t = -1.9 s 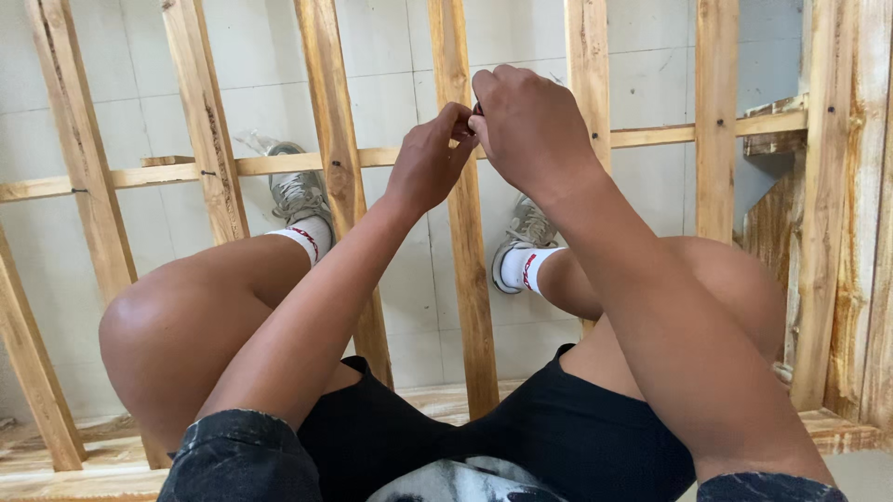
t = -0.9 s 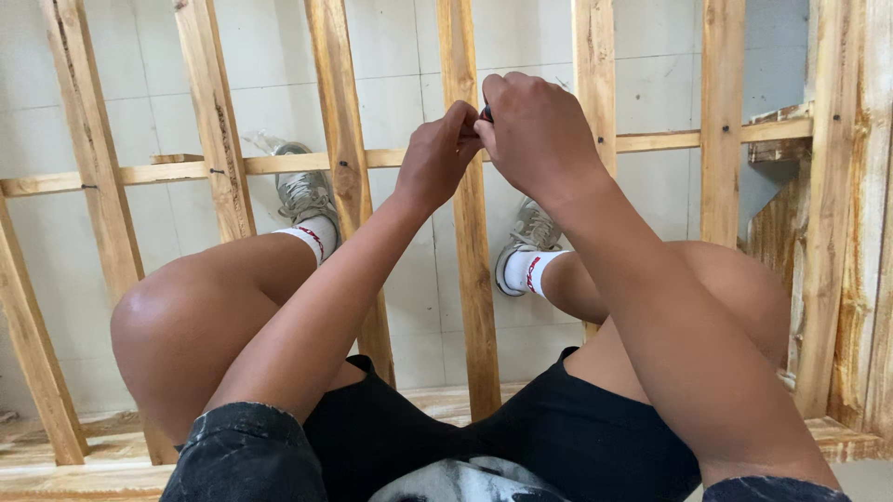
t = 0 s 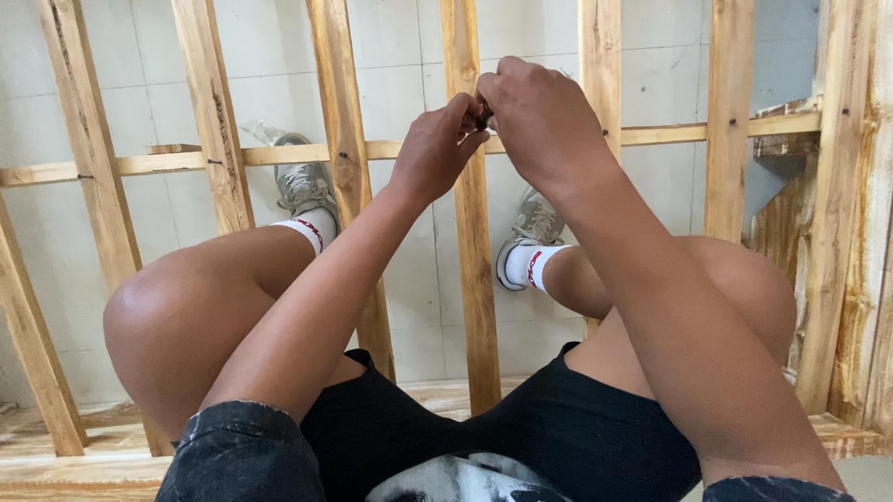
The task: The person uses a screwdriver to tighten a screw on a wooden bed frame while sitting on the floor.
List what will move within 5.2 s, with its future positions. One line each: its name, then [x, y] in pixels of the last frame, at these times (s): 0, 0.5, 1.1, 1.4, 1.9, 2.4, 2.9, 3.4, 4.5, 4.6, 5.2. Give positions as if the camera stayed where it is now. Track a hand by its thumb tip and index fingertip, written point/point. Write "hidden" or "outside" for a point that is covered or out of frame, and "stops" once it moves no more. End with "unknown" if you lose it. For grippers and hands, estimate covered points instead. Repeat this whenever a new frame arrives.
small dark screw: hidden hidden hidden hidden hidden hidden hidden [469, 131] [450, 134] stops
left hand: [483, 137]/[474, 122] [487, 121]/[489, 115] [488, 122]/[485, 114] [485, 121]/[485, 112] [495, 122]/[484, 122] [476, 132]/[478, 119] [481, 126]/[488, 120] [493, 184]/[445, 165] [477, 212]/[459, 114] stops
right hand: [497, 113]/[500, 117] [476, 100]/[505, 98] [464, 102]/[503, 109] [477, 112]/[490, 104] [496, 117]/[494, 113] [484, 116]/[483, 109] [474, 122]/[484, 110] [486, 112]/[494, 102] [484, 126]/[501, 128] [479, 128]/[497, 128] [481, 103]/[528, 122]

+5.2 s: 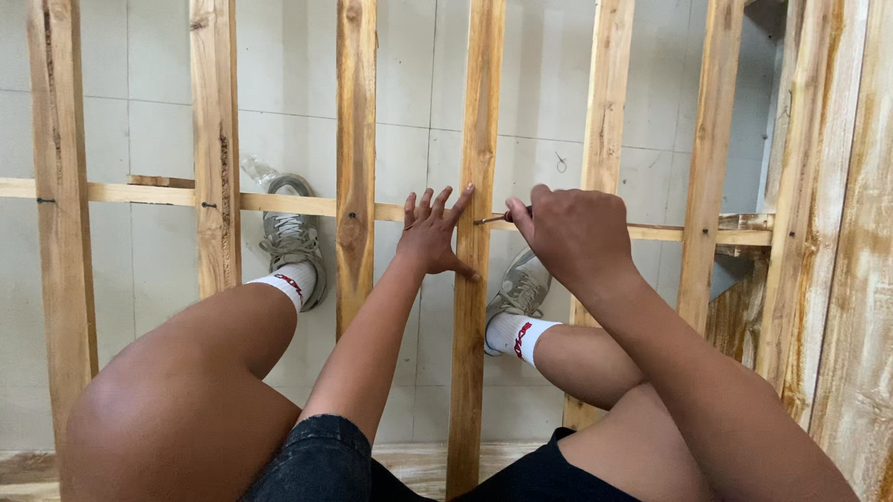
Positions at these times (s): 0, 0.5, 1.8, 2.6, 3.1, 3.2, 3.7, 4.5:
right hand: [513, 201]/[551, 222] [539, 209]/[526, 216] [527, 197]/[559, 215] [521, 215]/[535, 214] [506, 218]/[533, 225] [510, 213]/[539, 223] [529, 211]/[537, 210] [510, 229]/[519, 226]

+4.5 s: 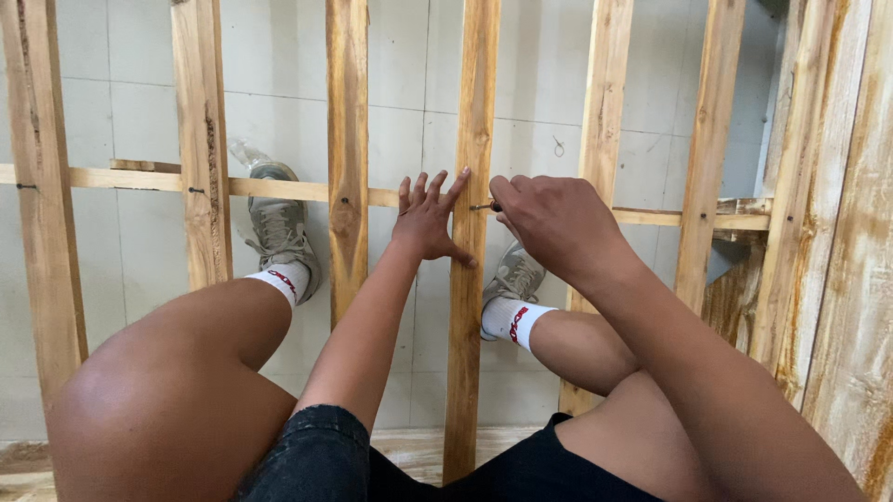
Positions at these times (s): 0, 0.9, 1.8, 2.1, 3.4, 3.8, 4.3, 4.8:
small dark screw: [472, 208] [473, 212] [490, 231] [488, 228] [475, 212] stops
left hand: [475, 269]/[467, 172] [474, 269]/[467, 172] [469, 258]/[456, 193] [473, 260]/[458, 193] [478, 220]/[466, 176] [489, 245]/[467, 174] stops
right hand: [506, 215]/[515, 211] [511, 216]/[513, 201] [527, 215]/[512, 185] [526, 214]/[511, 195] [522, 209]/[520, 209] [509, 216]/[520, 222] [506, 201]/[532, 210] [518, 202]/[518, 199]

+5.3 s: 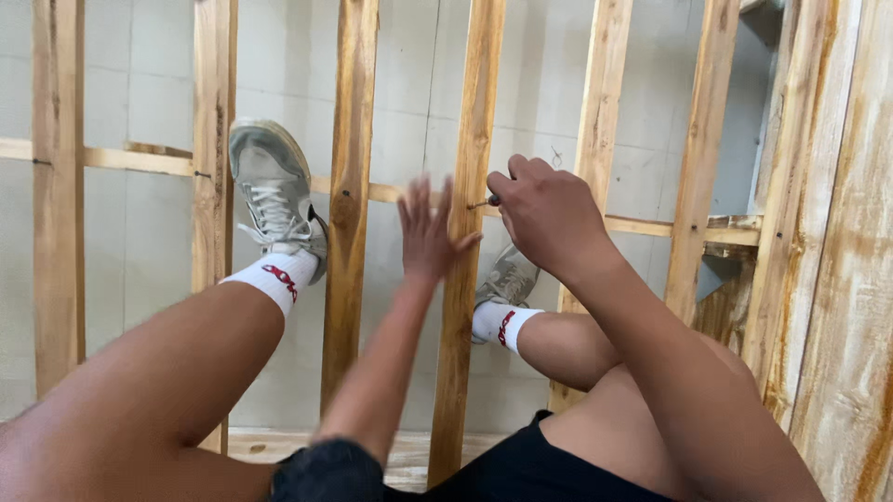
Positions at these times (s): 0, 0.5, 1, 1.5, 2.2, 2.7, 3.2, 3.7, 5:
left hand: [482, 233]/[449, 175] [449, 231]/[456, 248] [454, 233]/[455, 248] [454, 233]/[456, 247] [454, 231]/[456, 246] [492, 190]/[491, 174] [490, 201]/[496, 187] stops
right hand: [506, 207]/[507, 202] [512, 206]/[513, 206] [507, 189]/[510, 197] [497, 188]/[513, 191] [504, 187]/[510, 183] [494, 184]/[497, 175] [493, 193]/[495, 178] [497, 187]/[496, 176] [495, 183]/[506, 184]

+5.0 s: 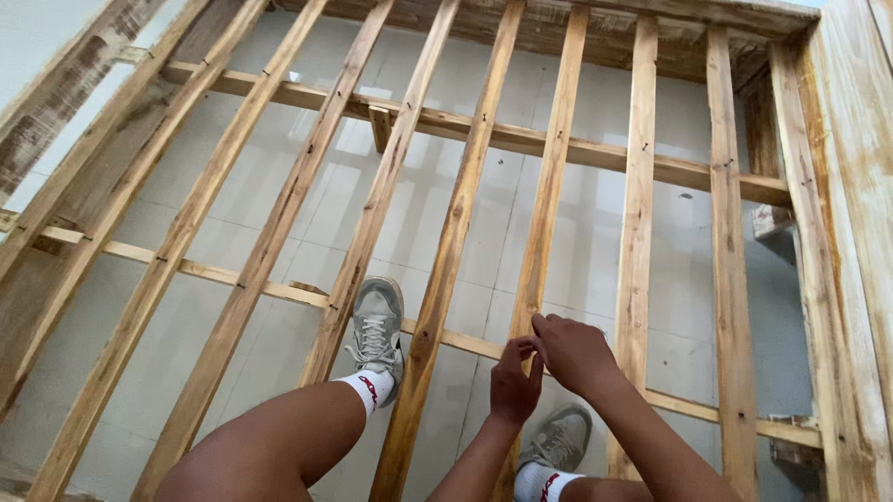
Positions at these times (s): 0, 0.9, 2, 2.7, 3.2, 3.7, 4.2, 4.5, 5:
left hand: [537, 354]/[534, 343] [535, 352]/[532, 343] [523, 394]/[500, 385] stops

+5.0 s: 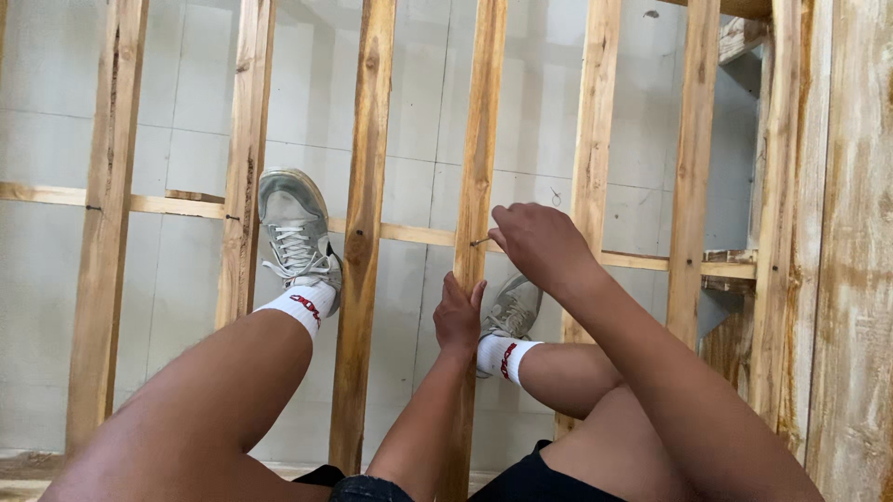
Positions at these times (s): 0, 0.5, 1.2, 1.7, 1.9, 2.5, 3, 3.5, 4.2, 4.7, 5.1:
right hand: [497, 234]/[508, 234] [492, 229]/[520, 234] [497, 223]/[533, 223] [495, 241]/[502, 241] [482, 239]/[511, 239] [486, 242]/[503, 239] [488, 238]/[494, 237] [495, 226]/[529, 238] [493, 230]/[502, 228] [487, 228]/[511, 231] [488, 237]/[496, 232]

